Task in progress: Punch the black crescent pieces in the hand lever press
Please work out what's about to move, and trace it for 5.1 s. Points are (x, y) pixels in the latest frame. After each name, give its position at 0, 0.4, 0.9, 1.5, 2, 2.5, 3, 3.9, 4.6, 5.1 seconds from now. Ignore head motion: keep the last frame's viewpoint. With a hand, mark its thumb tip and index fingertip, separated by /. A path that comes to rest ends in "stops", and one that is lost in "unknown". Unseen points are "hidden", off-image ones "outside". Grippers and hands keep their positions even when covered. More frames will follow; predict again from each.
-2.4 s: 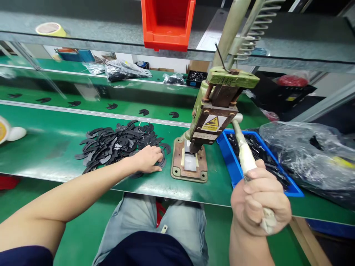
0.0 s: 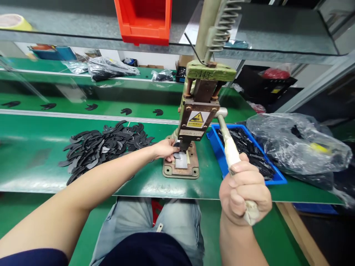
tape-wrapped press lever: (231, 150) (230, 149) (228, 148) (230, 151) (230, 151) (230, 151) (231, 149) (301, 104) stops
black crescent piece: (177, 151) (179, 151) (179, 151) (179, 151) (179, 151) (179, 151) (179, 151) (175, 169) (173, 166) (182, 183)
black crescent piece: hidden (134, 157) (130, 190) (172, 145) (173, 145) (173, 146) (173, 147) (163, 167) (159, 169) (173, 184)
left hand: (184, 151)/(179, 149) (137, 159)/(136, 158) (124, 196)/(130, 190) (173, 148)/(169, 150) (176, 148)/(170, 150) (177, 148)/(170, 150) (176, 149)/(171, 151) (170, 169)/(157, 171) (168, 172)/(162, 168) (174, 181)/(169, 182)
right hand: (233, 192)/(236, 198) (233, 189)/(235, 195) (231, 188)/(235, 195) (231, 188)/(234, 195) (233, 189)/(234, 196) (232, 188)/(235, 195) (239, 189)/(240, 193) (168, 171)/(170, 169) (172, 177)/(172, 173) (188, 186)/(184, 181)

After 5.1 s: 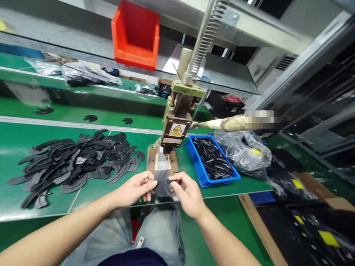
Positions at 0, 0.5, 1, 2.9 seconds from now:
left hand: (159, 180)/(154, 183) (152, 187)/(148, 191) (145, 186)/(143, 187) (114, 218)/(123, 200)
right hand: (171, 184)/(168, 180) (210, 119)/(213, 117) (214, 134)/(214, 135) outside

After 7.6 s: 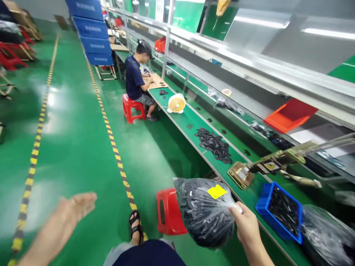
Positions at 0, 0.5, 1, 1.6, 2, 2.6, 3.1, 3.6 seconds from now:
clear bag of black pieces with yellow label: (205, 211) (195, 160) (192, 131) (192, 133) (189, 132) stops
right hand: (230, 207)/(237, 215) (211, 130)/(214, 133) (207, 101)/(211, 102) (206, 103)/(207, 103) (211, 105)/(210, 105) (207, 107)/(205, 105) (209, 106)/(208, 105) (219, 106)/(218, 109)

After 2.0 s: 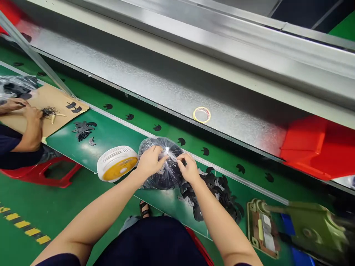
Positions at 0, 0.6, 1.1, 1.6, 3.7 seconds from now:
clear bag of black pieces with yellow label: (161, 164) (161, 166) (160, 167) (164, 164) (156, 156)
left hand: (167, 157)/(163, 153) (168, 163)/(165, 169) (169, 165)/(166, 160) (163, 172)/(159, 175) (170, 260)/(166, 264)
right hand: (178, 161)/(177, 159) (171, 156)/(166, 154) (174, 155)/(171, 151) (191, 144)/(191, 144) outside

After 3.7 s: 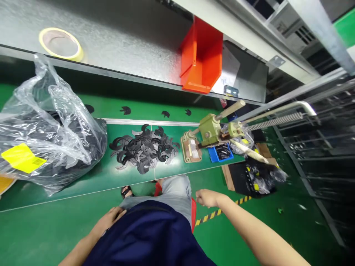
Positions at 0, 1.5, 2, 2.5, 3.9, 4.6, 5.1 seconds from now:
red plastic stool: (180, 205) hidden hidden (172, 180) (179, 182) stops
small black plastic clip: hidden hidden hidden hidden (230, 151) (206, 176) (201, 173)

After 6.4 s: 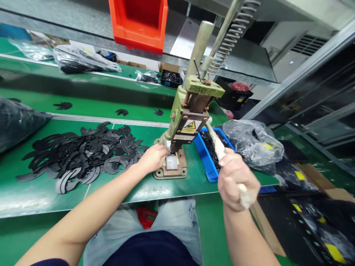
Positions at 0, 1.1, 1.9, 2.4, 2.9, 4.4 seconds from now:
black crescent piece: hidden (155, 146) (164, 153) (176, 153) (175, 154) (178, 159)
left hand: (167, 154)/(171, 155) (148, 146)/(149, 146) (158, 152)/(152, 154) (171, 151)/(164, 152) (171, 152)/(167, 152) (141, 132)/(139, 135)
right hand: (229, 175)/(229, 183) (216, 180)/(219, 186) (218, 182)/(219, 187) (218, 182)/(220, 187) (217, 181)/(219, 186) (215, 180)/(218, 185)

